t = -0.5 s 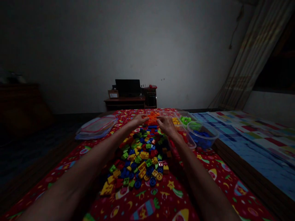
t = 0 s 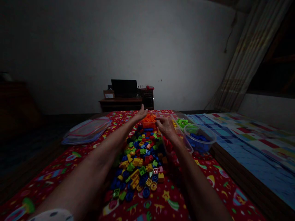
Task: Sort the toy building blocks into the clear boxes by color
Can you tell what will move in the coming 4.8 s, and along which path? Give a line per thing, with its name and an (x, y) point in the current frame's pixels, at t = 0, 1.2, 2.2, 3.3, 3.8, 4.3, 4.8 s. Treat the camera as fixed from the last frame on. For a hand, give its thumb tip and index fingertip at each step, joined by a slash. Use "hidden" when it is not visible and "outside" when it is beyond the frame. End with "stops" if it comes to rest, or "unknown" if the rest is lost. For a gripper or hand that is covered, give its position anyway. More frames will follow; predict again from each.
orange building block: hidden (120, 139) (111, 137) (111, 140) hidden hidden hidden
left hand: (148, 110)/(144, 105) (120, 139)/(124, 136) (121, 139)/(122, 138) (118, 141)/(123, 139) (155, 158)/(155, 159) (137, 135)/(138, 136) (117, 126)/(117, 121)
right hand: (157, 122)/(153, 120) (145, 140)/(141, 141) (152, 142)/(146, 136) (158, 143)/(157, 147) (156, 129)/(157, 133) (135, 141)/(133, 134) (140, 140)/(138, 136)

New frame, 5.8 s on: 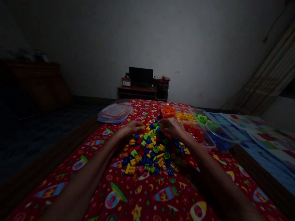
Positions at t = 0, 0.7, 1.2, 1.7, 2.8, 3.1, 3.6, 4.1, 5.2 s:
left hand: (145, 129)/(144, 130) (145, 124)/(144, 121) (144, 125)/(143, 125) (144, 125)/(144, 126) (144, 125)/(143, 126) (145, 125)/(144, 126) (145, 125)/(144, 126) (145, 125)/(144, 123) (152, 134)/(155, 129)
right hand: (162, 126)/(160, 126) (189, 105)/(187, 106) unknown

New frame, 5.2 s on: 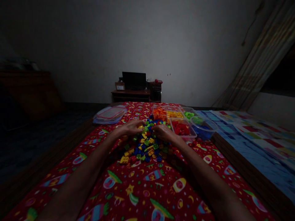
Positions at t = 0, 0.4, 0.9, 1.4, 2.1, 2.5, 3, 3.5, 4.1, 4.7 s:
handful of yellow building blocks: hidden hidden (141, 124) (141, 132) (145, 128) (148, 126) (158, 121) hidden hidden hidden
left hand: (142, 130)/(145, 126) (144, 138)/(146, 134) (147, 128)/(144, 129) (144, 135)/(144, 134) (151, 126)/(147, 132) (149, 119)/(151, 122) (142, 113)/(142, 112) (133, 113)/(131, 110) (130, 116)/(133, 116) (129, 165)/(128, 137)
right hand: (156, 133)/(154, 135) (156, 131)/(154, 134) (154, 131)/(150, 127) (154, 127)/(153, 128) (149, 130)/(146, 128) (147, 124)/(149, 126) (153, 123)/(156, 125) (171, 110)/(175, 110) (161, 120)/(159, 124) (158, 127)/(156, 131)

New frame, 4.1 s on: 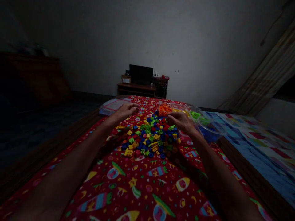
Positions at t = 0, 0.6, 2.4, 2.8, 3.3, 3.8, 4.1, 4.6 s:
handful of yellow building blocks: hidden hidden hidden hidden (140, 130) (144, 137) (143, 134) (143, 129)
left hand: (137, 109)/(140, 109) (132, 158)/(133, 131) unknown
right hand: (168, 117)/(166, 121) (165, 123)/(162, 127) (163, 126)/(160, 129) (167, 126)/(163, 129) (162, 130)/(161, 132) (159, 135)/(159, 134) (162, 129)/(163, 131) (155, 131)/(154, 127)

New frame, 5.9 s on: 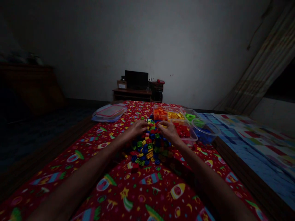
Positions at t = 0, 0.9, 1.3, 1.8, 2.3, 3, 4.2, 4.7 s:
left hand: (147, 128)/(150, 127) (150, 120)/(150, 113) (133, 113)/(135, 112) (133, 127)/(135, 126) (127, 131)/(133, 125) (130, 137)/(135, 133) (131, 140)/(136, 136) (131, 133)/(134, 129)
right hand: (159, 126)/(156, 128) (163, 119)/(163, 125) (176, 105)/(177, 109) (159, 107)/(158, 110) (143, 126)/(144, 127) unknown

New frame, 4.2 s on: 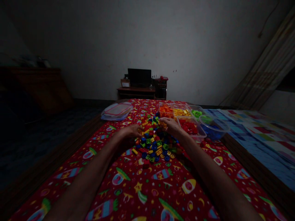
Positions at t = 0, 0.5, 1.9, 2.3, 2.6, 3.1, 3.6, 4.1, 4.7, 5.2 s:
left hand: (139, 137)/(143, 133) (140, 130)/(141, 127) (152, 123)/(151, 123) (147, 134)/(146, 132) (152, 127)/(152, 128) (144, 131)/(141, 133) (143, 134)/(141, 136) (143, 128)/(143, 130) (146, 127)/(148, 128) (153, 131)/(158, 130)
right hand: (159, 120)/(160, 122) (158, 121)/(159, 123) (156, 124)/(155, 127) (154, 124)/(155, 127) (151, 131)/(148, 124) (170, 113)/(169, 115) (174, 107)/(173, 107) (140, 179)/(133, 172) (160, 127)/(157, 125) (163, 138)/(161, 136)

